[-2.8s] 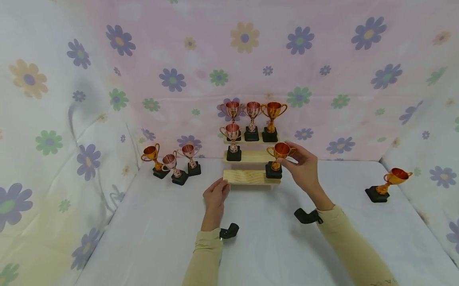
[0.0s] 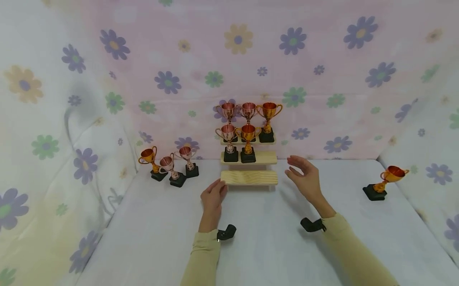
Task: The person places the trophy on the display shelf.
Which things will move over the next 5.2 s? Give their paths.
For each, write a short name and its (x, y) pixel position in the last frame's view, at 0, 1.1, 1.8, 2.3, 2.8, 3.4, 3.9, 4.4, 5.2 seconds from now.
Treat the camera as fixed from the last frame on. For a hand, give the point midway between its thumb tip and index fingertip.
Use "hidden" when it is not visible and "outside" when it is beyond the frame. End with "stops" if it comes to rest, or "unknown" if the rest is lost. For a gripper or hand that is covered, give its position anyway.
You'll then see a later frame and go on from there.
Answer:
gold trophy with black base: (383, 184) (383, 184) (381, 182) (385, 186) (378, 189) (325, 185) (290, 164) (273, 148) (268, 143)
right hand: (284, 164) (400, 190) (386, 166) (386, 176) (378, 181) (325, 178) (290, 155) (272, 139) (264, 132)

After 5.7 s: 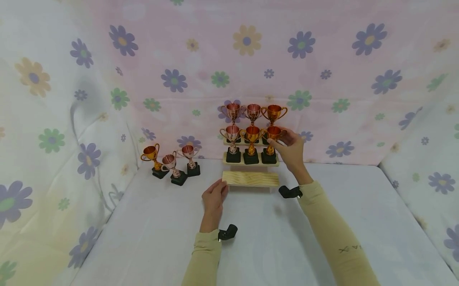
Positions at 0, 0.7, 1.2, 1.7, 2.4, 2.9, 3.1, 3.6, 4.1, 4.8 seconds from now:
rose-gold trophy with black base: (174, 170) (174, 170) (174, 170) (174, 170) (172, 172) (192, 182) (207, 181) (255, 174) (267, 167) (270, 166)
left hand: (220, 180) (217, 183) (170, 184) (165, 164) (165, 161) (185, 171) (201, 170) (252, 165) (266, 157) (269, 156)
right hand: (267, 134) (272, 180) stops

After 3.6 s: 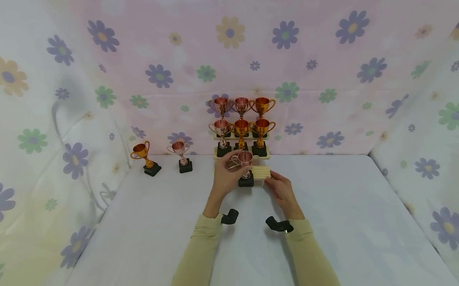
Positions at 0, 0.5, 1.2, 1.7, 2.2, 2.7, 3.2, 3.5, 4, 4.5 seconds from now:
rose-gold trophy with black base: (245, 168) (258, 161) (261, 160) stops
rose-gold trophy with black base: (182, 156) (182, 156) (182, 156) (182, 156) (182, 156) (182, 157) (183, 158) (185, 160) (195, 163) (232, 165)
left hand: (242, 159) (255, 151) (259, 150) (232, 166) (166, 158) (171, 150) (177, 148) (179, 151) (188, 153) (228, 156)

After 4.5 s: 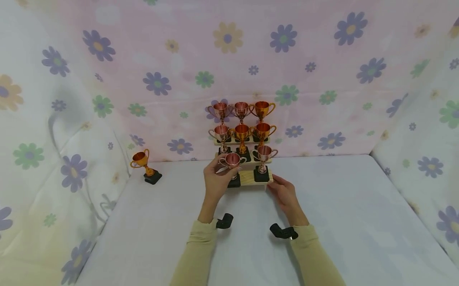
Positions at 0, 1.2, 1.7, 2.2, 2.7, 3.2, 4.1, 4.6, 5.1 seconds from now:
rose-gold trophy with black base: (233, 170) (244, 165) stops
gold trophy with black base: (146, 167) (146, 167) (146, 167) (146, 167) (147, 168) (147, 168) (202, 163) (220, 167) (225, 167)
left hand: (229, 161) (238, 158) (179, 168) (138, 170) (137, 161) (139, 158) (194, 154) (215, 160) (220, 159)

